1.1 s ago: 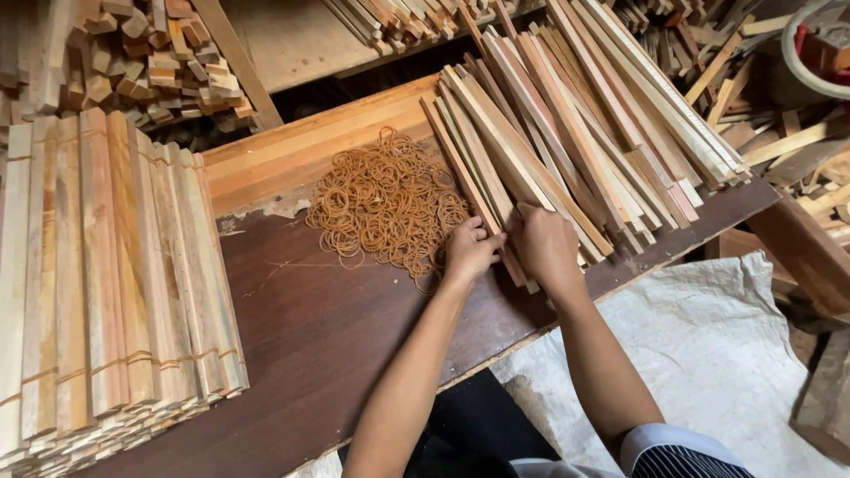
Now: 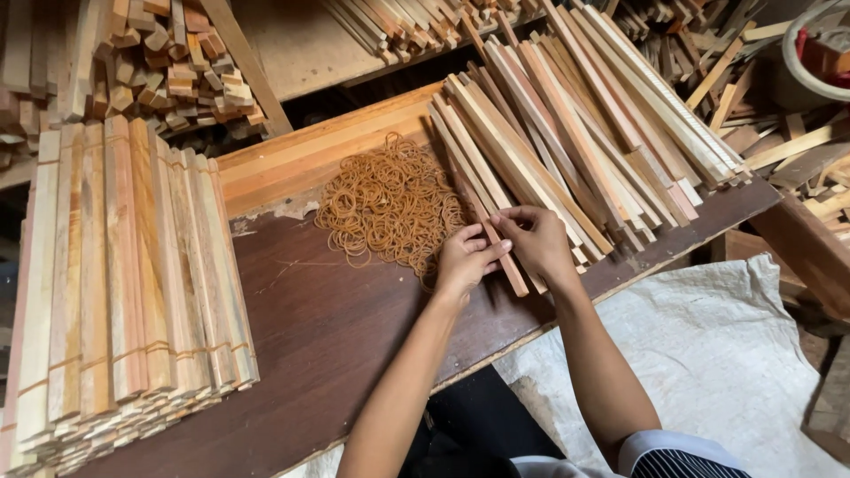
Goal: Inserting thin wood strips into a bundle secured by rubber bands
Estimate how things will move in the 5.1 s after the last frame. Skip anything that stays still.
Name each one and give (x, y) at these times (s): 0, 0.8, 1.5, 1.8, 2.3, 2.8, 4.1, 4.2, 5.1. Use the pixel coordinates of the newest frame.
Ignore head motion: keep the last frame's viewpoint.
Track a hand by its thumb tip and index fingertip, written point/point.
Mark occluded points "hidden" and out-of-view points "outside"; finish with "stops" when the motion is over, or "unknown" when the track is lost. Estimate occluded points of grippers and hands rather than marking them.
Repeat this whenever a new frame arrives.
pair of thin wood strips: (478, 208) (396, 218) (342, 284) (331, 295) (316, 302) (312, 303) (313, 302) (312, 302) (327, 311)
left hand: (513, 245)/(481, 230) (423, 297)/(399, 264) (358, 310)/(340, 287) (383, 233)/(359, 212) (360, 235)/(349, 220) (359, 238)/(347, 223) (362, 238)/(351, 223) (361, 238)/(350, 223) (378, 249)/(370, 230)
right hand: (494, 223)/(495, 218) (402, 268)/(402, 254) (381, 193)/(404, 140) (373, 203)/(401, 150) (421, 193)/(421, 189) (421, 192)/(421, 190) (418, 182)/(418, 168) (405, 196)/(405, 186) (414, 169)/(416, 145)

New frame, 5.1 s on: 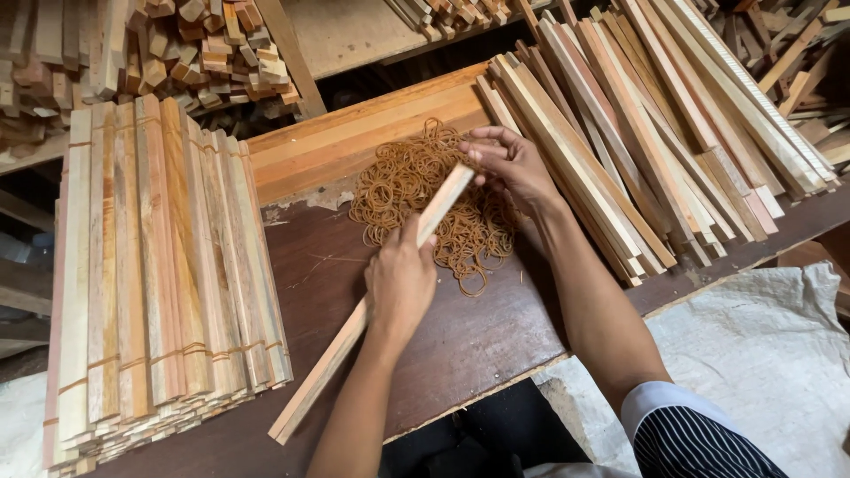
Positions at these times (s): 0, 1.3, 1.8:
pair of thin wood strips: (371, 301) (365, 380) (315, 161)
tan rubber band: (467, 161) (472, 270) (494, 256)
left hand: (428, 241)/(419, 219) (442, 324)/(445, 289) (455, 253)/(481, 196)
right hand: (470, 156)/(472, 130) (486, 243)/(483, 202) (502, 264)/(488, 234)

